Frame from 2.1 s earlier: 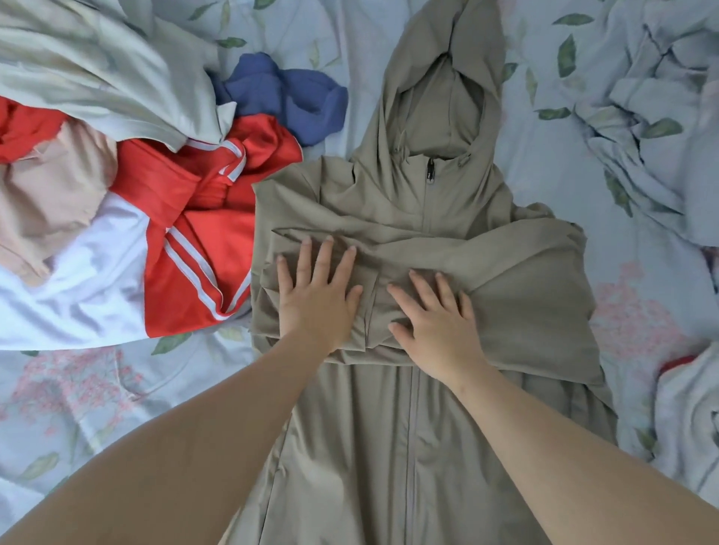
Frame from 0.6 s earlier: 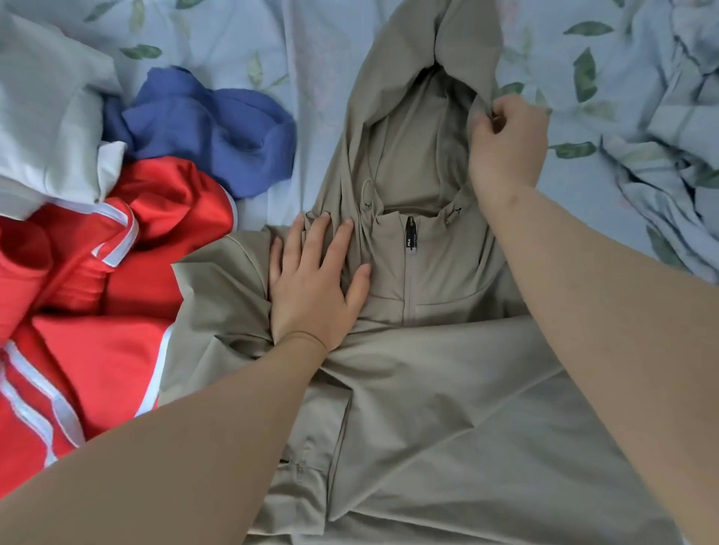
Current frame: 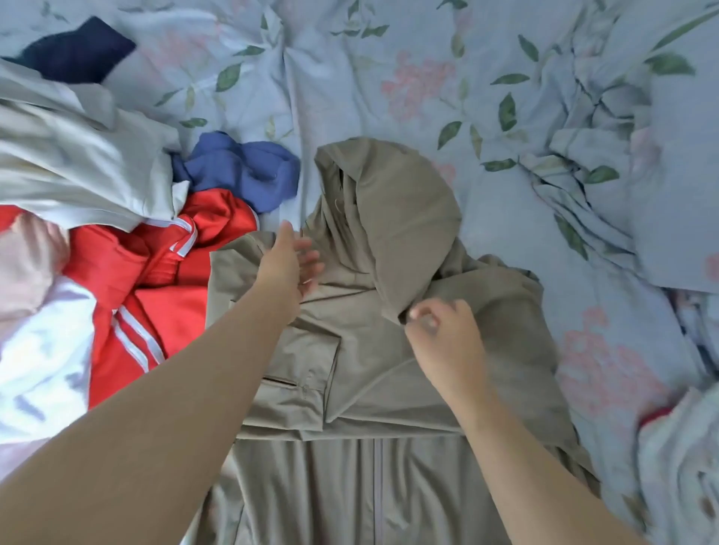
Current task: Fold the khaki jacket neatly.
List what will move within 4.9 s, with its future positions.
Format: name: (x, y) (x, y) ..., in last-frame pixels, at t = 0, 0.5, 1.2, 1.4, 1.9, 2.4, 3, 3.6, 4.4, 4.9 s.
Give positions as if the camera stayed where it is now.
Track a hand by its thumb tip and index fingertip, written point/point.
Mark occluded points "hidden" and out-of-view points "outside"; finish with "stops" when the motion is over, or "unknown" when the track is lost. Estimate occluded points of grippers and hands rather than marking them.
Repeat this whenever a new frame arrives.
khaki hooded jacket: (388, 382) (379, 386) (380, 427) (380, 427) (381, 447) (385, 456) (380, 485) (388, 470) stops
left hand: (287, 223)/(314, 242) (239, 281)/(269, 291) (258, 302)/(284, 316) (301, 341)/(298, 337) (314, 345)/(299, 361) (303, 448)/(306, 428) (289, 441)/(259, 434) (346, 473)/(337, 417) outside outside
right hand: (412, 320)/(410, 312) (398, 210)/(412, 215) (406, 374)/(418, 378) (376, 342)/(389, 351) (454, 354)/(452, 373) (480, 441)/(472, 415) (494, 478)/(525, 469) (390, 475)/(413, 426) outside outside

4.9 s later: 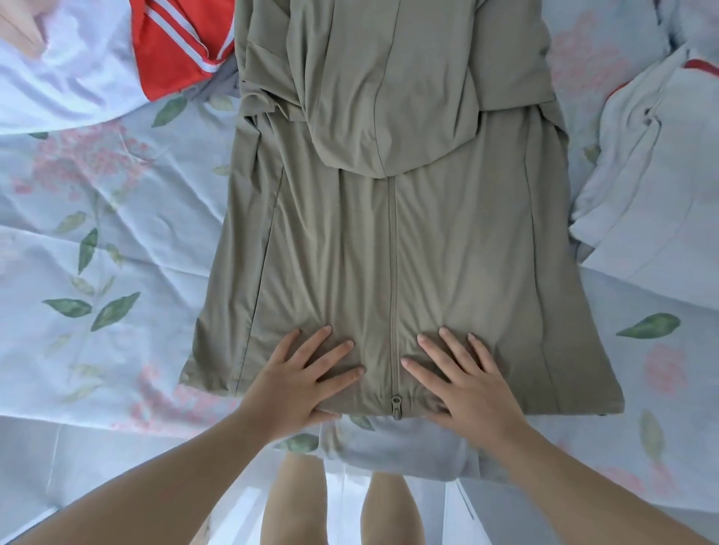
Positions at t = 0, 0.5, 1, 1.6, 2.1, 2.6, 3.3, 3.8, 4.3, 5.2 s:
khaki hooded jacket: (393, 180) (393, 173) (393, 152) (394, 49) (398, 74) (390, 133) (384, 270) (382, 270) (379, 269) (387, 287)
left hand: (338, 416)/(358, 368) (298, 309)/(321, 309) (309, 204)/(313, 214) outside (346, 165)/(355, 106) (329, 192)/(352, 165) (232, 363)/(224, 325) (161, 349)/(172, 347) (338, 298)/(348, 246) (388, 234)/(384, 188)
right hand: (428, 424)/(405, 360) (503, 379)/(477, 356) (503, 250)/(489, 261) outside (409, 148)/(405, 88) (426, 196)/(402, 173) (366, 382)/(364, 325) (355, 378)/(368, 333) (381, 364)/(397, 397) (380, 357)/(388, 372)

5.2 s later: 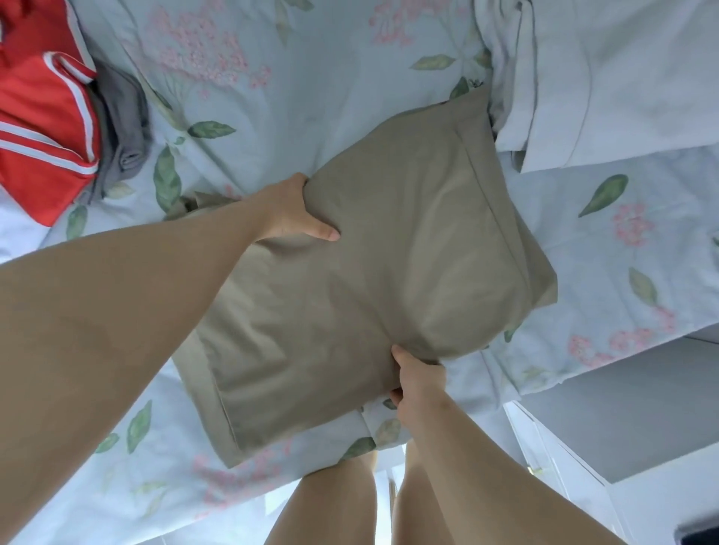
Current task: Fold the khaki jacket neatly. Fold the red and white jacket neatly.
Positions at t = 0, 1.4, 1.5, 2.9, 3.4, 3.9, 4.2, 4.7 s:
khaki hooded jacket: (365, 275) (303, 174) (343, 257) (523, 118) (595, 8) stops
left hand: (339, 235)/(315, 191) (99, 304)/(140, 289) (232, 378)/(234, 365) (526, 23)/(479, 43) outside unknown
right hand: (389, 342)/(403, 348) (472, 170)/(456, 165) (462, 282)/(459, 278) outside outside unknown

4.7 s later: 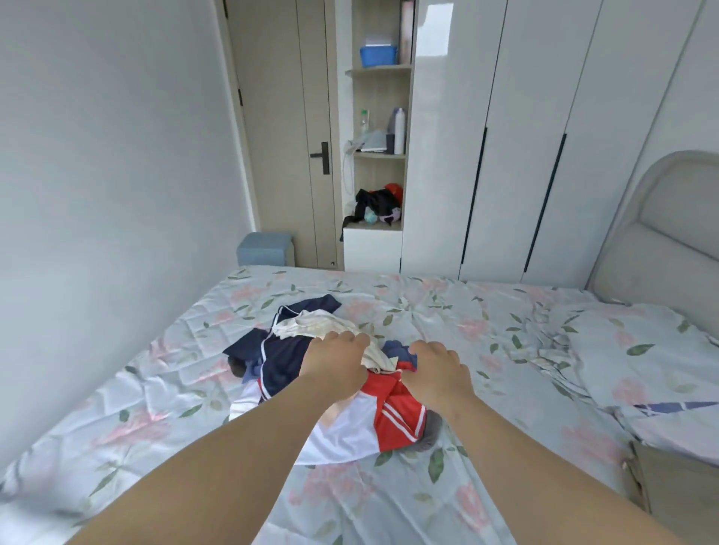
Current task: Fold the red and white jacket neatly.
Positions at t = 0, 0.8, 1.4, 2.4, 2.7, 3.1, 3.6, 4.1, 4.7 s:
red and white jacket: (359, 425) (359, 425) (359, 425) (307, 381) (274, 402) (278, 465) (244, 419) (287, 416) (298, 387)
left hand: (359, 358)/(363, 336) (252, 401)/(262, 387) (255, 453)/(270, 446) (270, 347)/(264, 356) (262, 308)/(264, 316) (247, 377)/(250, 393) (248, 323)/(219, 342) (261, 336)/(258, 338) (260, 285)/(267, 291)
right hand: (407, 366)/(411, 349) (298, 412)/(306, 398) (299, 458)/(306, 448) (288, 396)/(311, 369) (296, 368)/(315, 339) (303, 423)/(306, 409) (292, 384)/(305, 348) (283, 322)/(298, 342) (309, 326)/(323, 347)

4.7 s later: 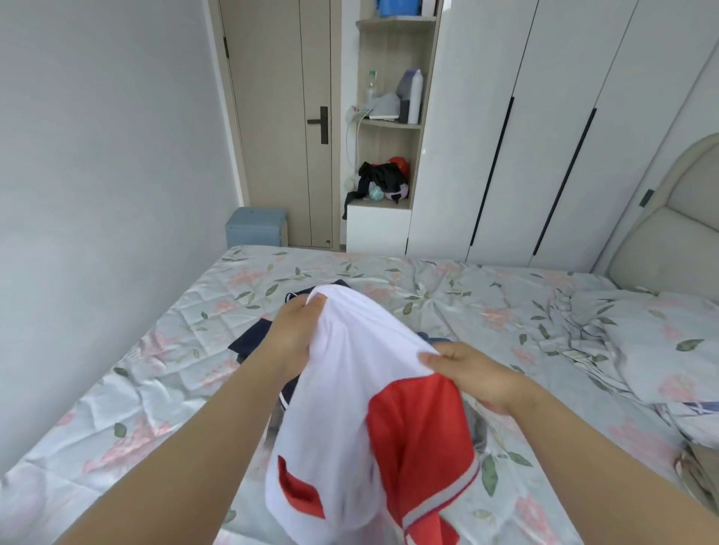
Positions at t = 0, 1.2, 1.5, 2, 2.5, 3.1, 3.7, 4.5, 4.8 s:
red and white jacket: (365, 416) (365, 399) (381, 424) (363, 401) (359, 409) (366, 391) (371, 415) (399, 342) (388, 373)
left hand: (323, 292)/(335, 301) (315, 271)/(327, 281) (376, 344)/(365, 280) (357, 311)/(357, 300) (366, 376)/(379, 352) (363, 329)/(379, 297) (299, 353)/(312, 333) (323, 223)/(319, 217) (303, 227)/(310, 226)
right hand: (405, 351)/(411, 373) (406, 350)/(421, 359) (412, 334)/(407, 333) (445, 356)/(441, 354) (398, 298)/(405, 299) (382, 362)/(370, 354) (408, 401)/(415, 362) (458, 248)/(455, 216) (462, 265)/(453, 246)

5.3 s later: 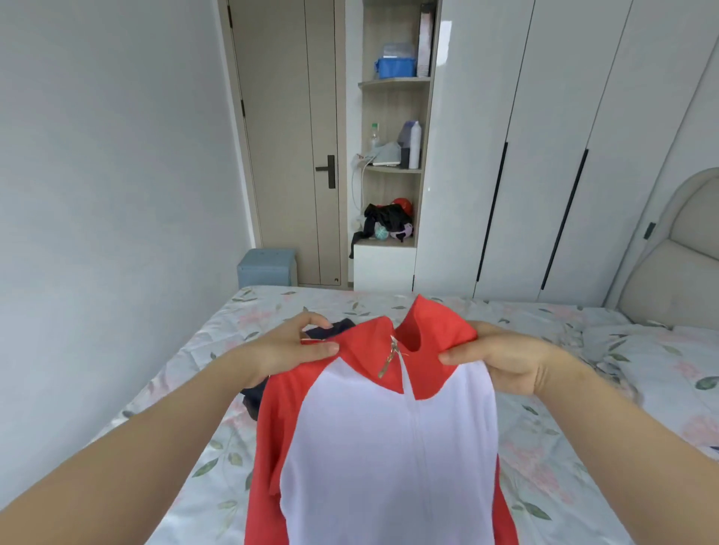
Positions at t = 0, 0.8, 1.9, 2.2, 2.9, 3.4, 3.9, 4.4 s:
red and white jacket: (388, 444) (407, 430) outside outside outside outside outside outside
left hand: (338, 349)/(333, 335) (325, 308)/(325, 319) (311, 381)/(331, 383) (343, 353)/(363, 374) outside (542, 484)/(554, 494) (528, 440)/(506, 404) (553, 535)/(528, 502)
right hand: (441, 365)/(417, 350) (489, 359)/(475, 345) (673, 433)/(686, 473) outside outside outside (613, 453)/(623, 419) outside/(574, 524)

